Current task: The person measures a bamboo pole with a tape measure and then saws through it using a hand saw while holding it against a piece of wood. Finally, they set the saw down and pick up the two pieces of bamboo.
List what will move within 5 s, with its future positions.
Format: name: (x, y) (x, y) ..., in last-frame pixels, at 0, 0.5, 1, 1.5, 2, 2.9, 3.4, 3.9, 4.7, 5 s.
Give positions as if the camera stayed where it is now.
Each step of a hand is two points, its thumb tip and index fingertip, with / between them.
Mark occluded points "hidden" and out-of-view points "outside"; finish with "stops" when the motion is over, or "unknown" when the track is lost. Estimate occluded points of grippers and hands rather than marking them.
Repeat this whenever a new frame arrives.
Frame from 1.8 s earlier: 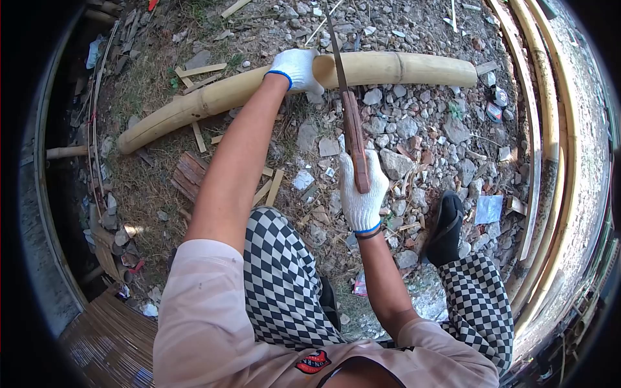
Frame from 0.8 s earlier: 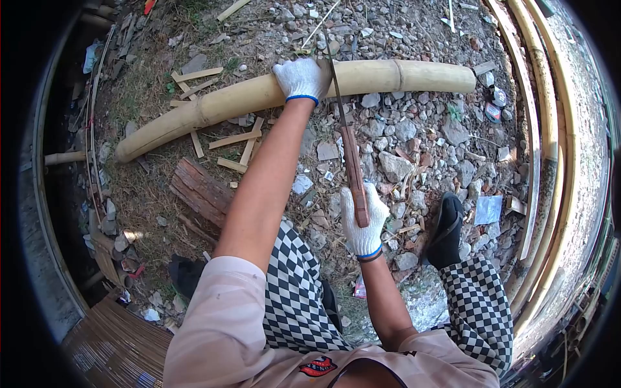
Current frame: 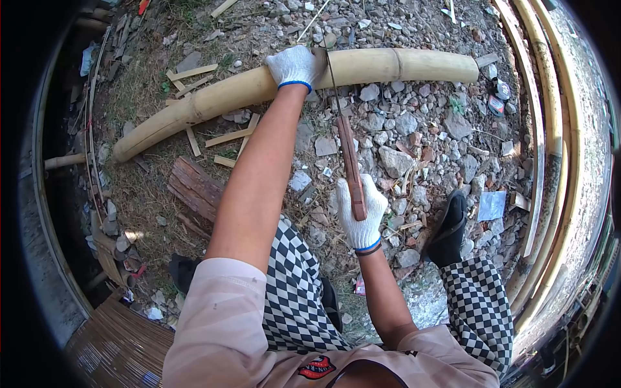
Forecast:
hand saw with wooden handle: (344, 126) (349, 134) (348, 132) (340, 98) (340, 90) (345, 135) (336, 80) (342, 109) (338, 95) (333, 74)
right hand: (337, 183)/(349, 182) (344, 192)/(352, 187) (340, 190)/(352, 186) (334, 155)/(343, 155) (335, 145)/(344, 141) (338, 184)/(345, 184) (331, 138)/(337, 140) (335, 168)/(343, 169) (331, 155)/(338, 155) (330, 135)/(335, 136)

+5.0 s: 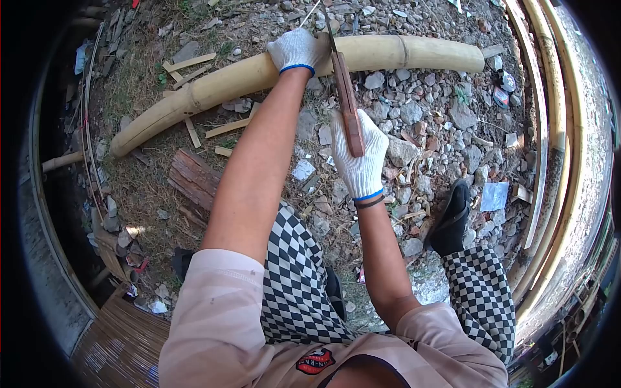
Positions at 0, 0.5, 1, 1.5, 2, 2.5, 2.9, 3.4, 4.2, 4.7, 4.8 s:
hand saw with wooden handle: (340, 62) (351, 122) (345, 76) (337, 51) (333, 47) (347, 100) (350, 106) (348, 86) (338, 42) (342, 59) (349, 114)
left hand: (322, 35)/(305, 43) (323, 38)/(305, 45) (321, 35)/(306, 44) (309, 73)/(300, 41) (306, 68)/(297, 38) (307, 68)/(298, 39) (308, 67)/(298, 38) (309, 69)/(300, 38) (309, 68)/(300, 37) (310, 68)/(300, 38) (309, 63)/(300, 33)
right hand: (337, 125)/(342, 126) (344, 167)/(348, 165) (339, 130)/(345, 129) (334, 105)/(340, 111) (326, 102)/(333, 106) (339, 159)/(344, 160) (345, 169)/(349, 159) (346, 145)/(349, 146) (332, 95)/(335, 104) (338, 120)/(340, 123) (344, 156)/(347, 145)

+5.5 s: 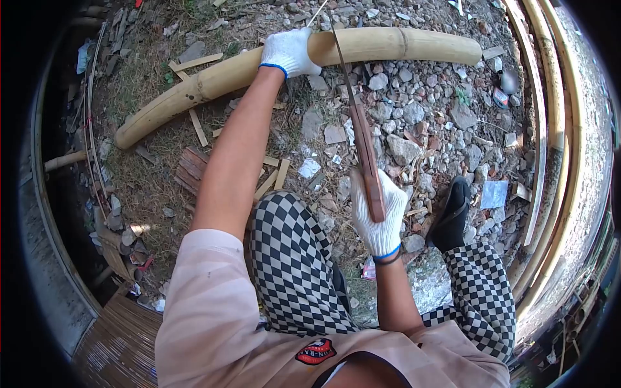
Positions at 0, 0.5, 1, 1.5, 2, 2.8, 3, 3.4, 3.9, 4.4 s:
hand saw with wooden handle: (357, 113) (350, 56) (342, 38) (358, 119) (350, 58) (340, 26) (358, 107) (360, 111) (341, 31) (347, 48)
right hand: (354, 142)/(355, 137) (349, 107)/(348, 111) (339, 77)/(342, 86) (353, 155)/(356, 148) (347, 107)/(349, 114) (336, 65)/(339, 73) (354, 153)/(357, 141) (373, 157)/(366, 146) (336, 66)/(339, 74) (342, 86)/(342, 96)

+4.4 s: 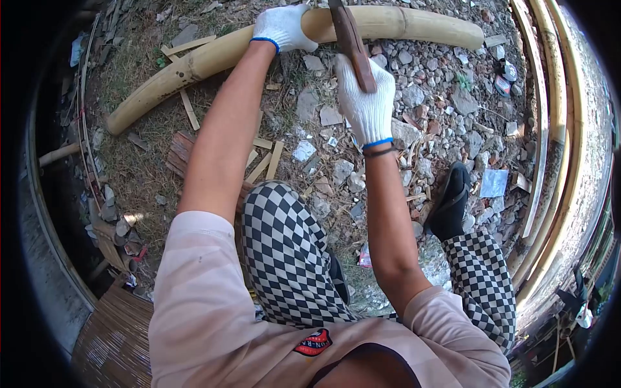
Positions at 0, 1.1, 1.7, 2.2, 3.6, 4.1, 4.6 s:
hand saw with wooden handle: (344, 23) (352, 49) (341, 17) (356, 87) (344, 32) (357, 91) (343, 30)
right hand: (340, 62)/(339, 72) (350, 100)/(354, 97) (337, 59)/(341, 66) (355, 131)/(355, 123) (341, 80)/(343, 84) (348, 129)/(350, 121) (336, 72)/(338, 80)

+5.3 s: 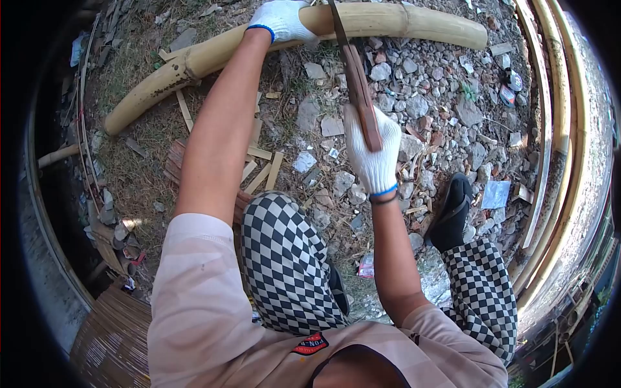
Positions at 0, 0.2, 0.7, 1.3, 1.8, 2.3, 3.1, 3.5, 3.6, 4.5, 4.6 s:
thick yellow bamboo pole: (293, 24) (291, 24) (295, 27) (287, 29) outside outside (283, 15) (282, 13) (283, 13) (305, 35) (293, 37)
hand saw with wooden handle: (351, 56) (342, 24) (340, 26) (340, 26) (337, 0) outside (345, 17) (345, 17) (343, 10) (379, 15) (363, 17)
weathered reddish-brown wooden plank: (209, 186) (209, 186) (209, 186) (209, 186) (246, 168) (290, 73) (303, 64) stops
left hand: (316, 41)/(303, 20) (312, 44)/(306, 13) (305, 44)/(301, 14) (301, 42)/(299, 10) (302, 1)/outside outside (304, 25)/outside (301, 25)/outside (285, 30)/outside (309, 53)/(303, 23) (295, 53)/(286, 23)
right hand: (346, 111)/(347, 111) (329, 67)/(337, 74) (404, 175)/(404, 149) (256, 232)/(253, 200) (249, 186)/(244, 163) (284, 82)/(301, 67) (311, 88)/(326, 68) (342, 83)/(358, 78) (348, 73)/(355, 74) (393, 83)/(398, 80) (385, 91)/(390, 83)

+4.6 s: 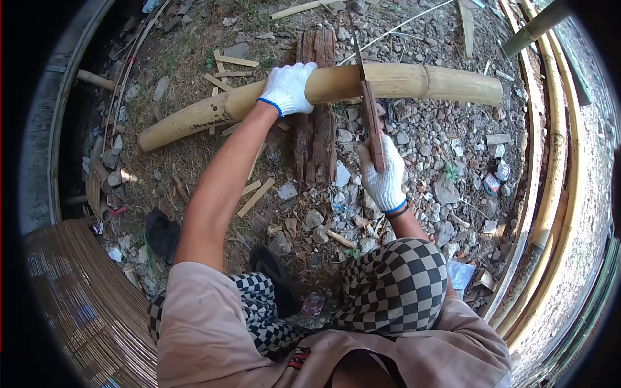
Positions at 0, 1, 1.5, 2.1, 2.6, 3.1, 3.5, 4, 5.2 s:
thick yellow bamboo pole: (312, 86) (328, 92) (336, 96) (335, 92) (333, 96) (344, 93) (342, 92) (348, 104) (344, 100)
hand saw with wooden handle: (366, 85) (385, 88) (385, 105) (387, 88) (382, 93) (397, 92) (398, 86) (400, 114) (424, 168)
left hand: (309, 99)/(312, 73) (332, 109)/(334, 79) (362, 114)/(358, 86) (360, 107)/(358, 80) (355, 113)/(358, 87) (368, 106)/(372, 83) (371, 110)/(367, 83) (375, 125)/(371, 103) (367, 115)/(368, 86)
right hand: (360, 147)/(366, 143) (380, 141)/(383, 142) (379, 154)/(384, 157) (384, 130)/(387, 133) (371, 140)/(377, 141) (389, 119)/(388, 130) (398, 116)/(399, 126) (388, 165)/(393, 164) (419, 224)/(422, 216)

